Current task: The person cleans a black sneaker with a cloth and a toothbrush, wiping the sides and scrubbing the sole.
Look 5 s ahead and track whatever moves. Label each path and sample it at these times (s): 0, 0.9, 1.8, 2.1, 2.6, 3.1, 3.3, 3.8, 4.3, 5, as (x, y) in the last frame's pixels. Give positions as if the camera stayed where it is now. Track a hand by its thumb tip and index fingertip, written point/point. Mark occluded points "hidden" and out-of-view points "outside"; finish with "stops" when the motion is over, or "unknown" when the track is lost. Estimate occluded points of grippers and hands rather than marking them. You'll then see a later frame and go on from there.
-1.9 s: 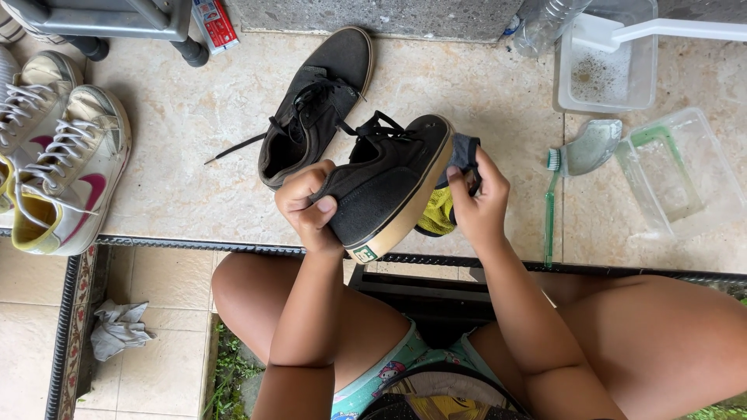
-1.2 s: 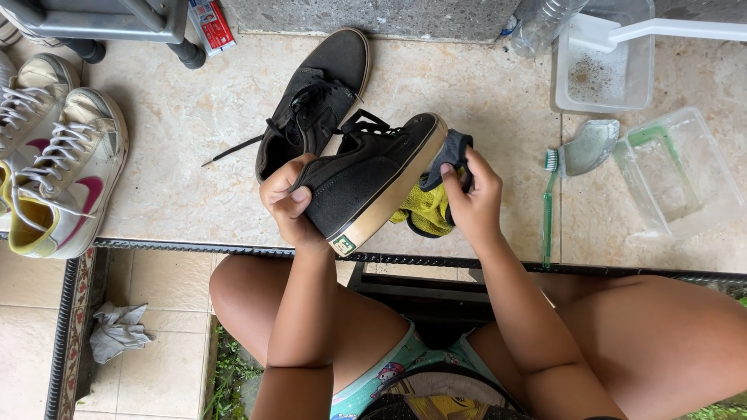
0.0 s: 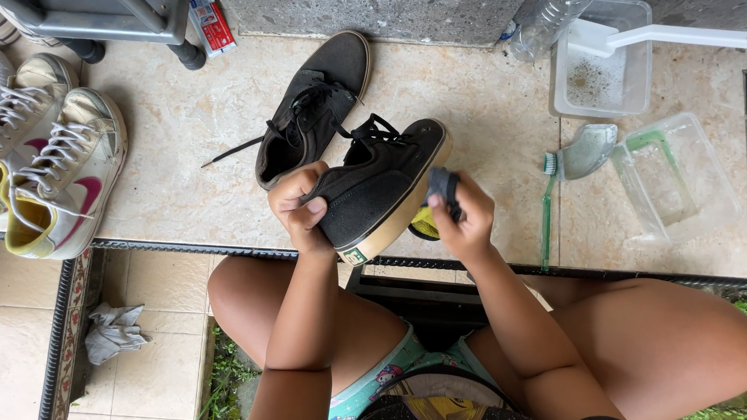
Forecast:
black sneaker with tan sole: (381, 190) (386, 193) (385, 192) (369, 189) (366, 190) (363, 190) (374, 190) (385, 184) (395, 177) (376, 195)
yellow and gray cloth: (435, 203) (444, 204) (444, 204) (427, 203) (420, 207) (428, 203) (432, 198) (441, 188) (444, 195) (425, 213)
left hand: (323, 203)/(318, 209) (332, 211)/(325, 218) (329, 210)/(321, 216) (304, 199)/(302, 207) (298, 198)/(296, 205) (298, 197)/(297, 202) (316, 204)/(311, 209) (335, 202)/(328, 210) (348, 203)/(340, 208) (308, 232)/(306, 234)
right hand: (435, 194)/(430, 191) (455, 173)/(452, 157) (447, 176)/(453, 157) (410, 213)/(421, 198) (419, 196)/(427, 182) (439, 177)/(453, 151) (423, 202)/(428, 183) (437, 194)/(439, 175) (437, 202)/(433, 191) (434, 178)/(432, 165)

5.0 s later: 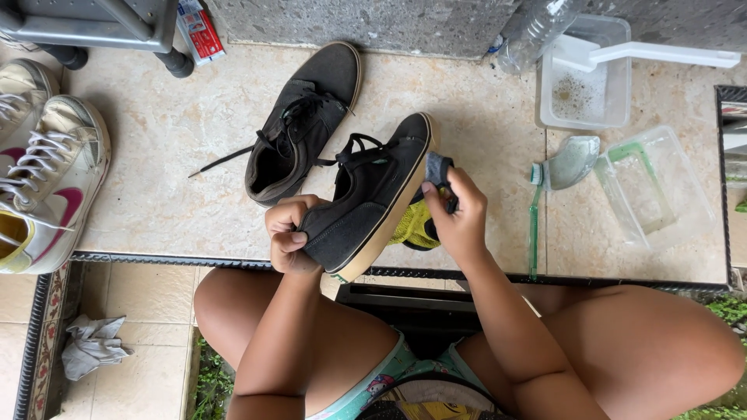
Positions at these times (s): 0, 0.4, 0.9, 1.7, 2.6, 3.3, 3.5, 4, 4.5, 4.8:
black sneaker with tan sole: (371, 198) (363, 199) (376, 185) (380, 168) (390, 155) (393, 200) (391, 205) (383, 209) stops
yellow and gray cloth: (420, 216) (410, 224) (409, 223) (442, 214) (463, 206) (441, 224) (444, 223) (434, 221) stops
left hand: (304, 235)/(301, 238) (286, 227)/(285, 232) (351, 210)/(331, 223) (377, 216)/(351, 210) (368, 208)/(373, 170) (347, 218)/(345, 190) (343, 217)/(343, 191) (345, 209)/(348, 185) (348, 203)/(350, 180) (348, 202)/(351, 180)
right hand: (429, 181)/(427, 169) (420, 196)/(420, 190) (415, 194)/(415, 188) (478, 195)/(503, 186) (521, 189)/(569, 179) (463, 193)/(468, 198) (473, 188)/(474, 189) (469, 180)/(468, 174) (453, 184)/(451, 183) (459, 178)/(458, 180)

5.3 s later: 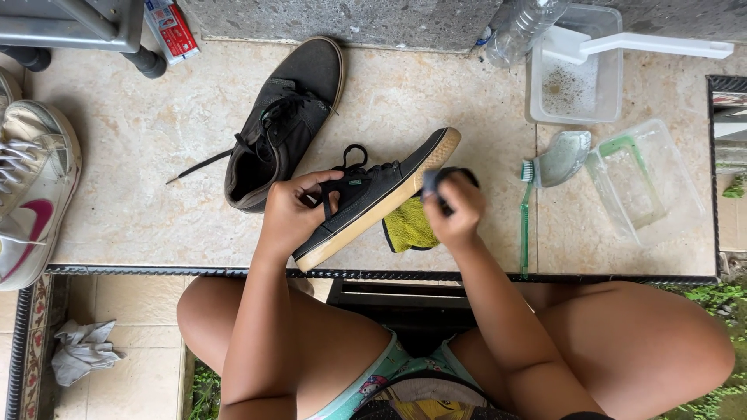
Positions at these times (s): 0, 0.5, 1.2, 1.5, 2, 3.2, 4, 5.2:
black sneaker with tan sole: (376, 199) (377, 198) (376, 199) (377, 199) (380, 199) (367, 172) (375, 150) (378, 155)
yellow and gray cloth: (413, 220) (413, 220) (412, 222) (422, 216) (436, 209) (442, 187) stops
green toothbrush: (525, 217) (525, 217) (525, 217) (525, 217) (525, 217) (525, 217) (585, 190) (600, 204)
left hand: (336, 196)/(339, 175) (336, 197)/(340, 175) (336, 196)/(340, 174) (337, 197)/(341, 175) (338, 200)/(344, 177) (332, 184)/(328, 171) (353, 196)/(356, 163) (358, 200)/(362, 167)
right hand: (434, 180)/(434, 185) (424, 194)/(424, 196) (423, 189)/(423, 188) (448, 171)/(458, 161) (472, 174)/(516, 157) (502, 171)/(512, 171) (590, 208)/(579, 214) (616, 223)/(602, 232)

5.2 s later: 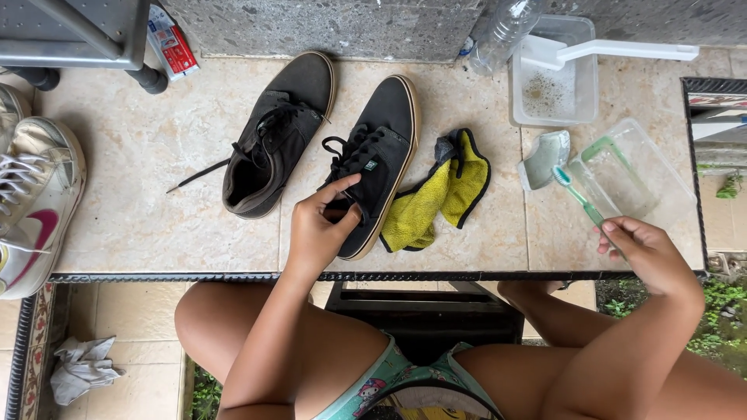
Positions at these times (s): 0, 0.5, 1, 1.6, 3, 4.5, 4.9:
black sneaker with tan sole: (373, 166) (373, 167) (369, 163) (352, 162) (375, 167) (373, 166) (367, 163)
yellow and gray cloth: (435, 192) (435, 192) (435, 192) (426, 195) (412, 186) (414, 184) (393, 213)
green toothbrush: (586, 207) (577, 210) (486, 161) (455, 182) stops
left hand: (355, 209)/(359, 178) (358, 211)/(361, 180) (343, 205)/(341, 175) (309, 185)/(319, 169) (349, 199)/(343, 182) (345, 197)/(340, 178) (336, 189)/(328, 168)
right hand: (607, 226)/(594, 236) (594, 230)/(583, 231) (497, 177)/(502, 172) (426, 199)/(442, 187) (399, 217)/(388, 199) (370, 256)/(411, 192) (362, 281)/(392, 221)

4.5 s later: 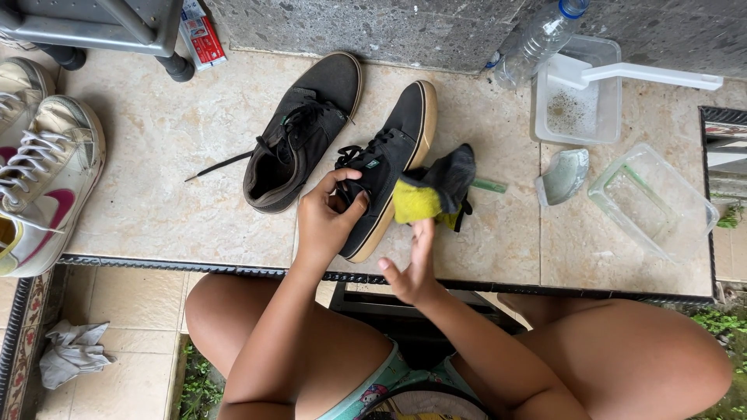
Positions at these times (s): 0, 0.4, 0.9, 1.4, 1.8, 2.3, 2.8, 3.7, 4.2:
black sneaker with tan sole: (389, 169) (383, 166) (394, 170) (416, 164) (439, 193) (438, 201) (415, 206) (419, 245) (391, 242)
yellow and gray cloth: (434, 190) (411, 217) (437, 186) (484, 170) (568, 163) (568, 173) (551, 195) (462, 177) (449, 214)
left hand: (359, 198)/(355, 179) (350, 189)/(343, 168) (367, 199)/(352, 160) (391, 220)/(379, 203) (403, 245)/(386, 255) (395, 270)/(398, 252) (383, 226)/(356, 184) (352, 227)/(321, 210) (353, 209)/(333, 197)
right hand: (380, 259)/(424, 198) (370, 283)/(404, 225) (419, 233)/(469, 181) (467, 202)/(522, 164) (555, 209)/(601, 171) (575, 235)/(599, 194) (524, 262)/(582, 204) (503, 269)/(523, 192) (414, 318)/(455, 223)

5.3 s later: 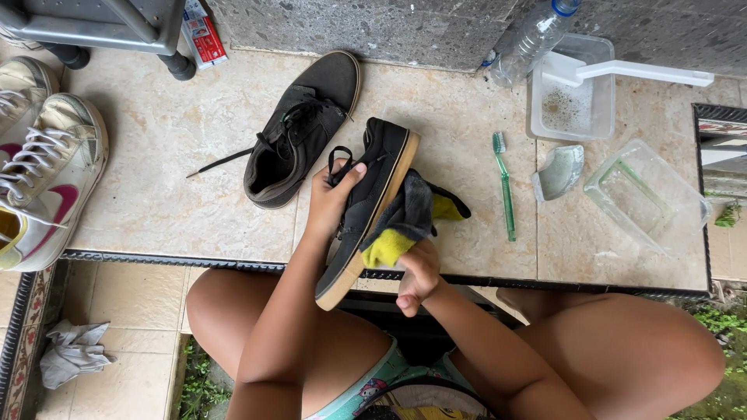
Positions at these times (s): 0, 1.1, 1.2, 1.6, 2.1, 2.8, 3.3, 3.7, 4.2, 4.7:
yellow and gray cloth: (407, 220) (408, 217) (411, 214) (406, 220) (422, 204) (399, 226) (422, 193) (394, 234) (415, 207) (397, 229)
left hand: (358, 167)/(359, 171) (371, 168)/(369, 170) (372, 169)/(370, 170) (369, 168)/(369, 169) (376, 175)/(378, 174) (363, 169)/(365, 169) stops
right hand: (402, 303)/(396, 247) (417, 266)/(396, 236) (427, 242)/(406, 214) (409, 287)/(388, 256) (444, 218)/(424, 195) (402, 275)/(382, 256) (415, 222)/(411, 184) (388, 303)/(364, 280) (446, 223)/(413, 197) (417, 274)/(382, 261)

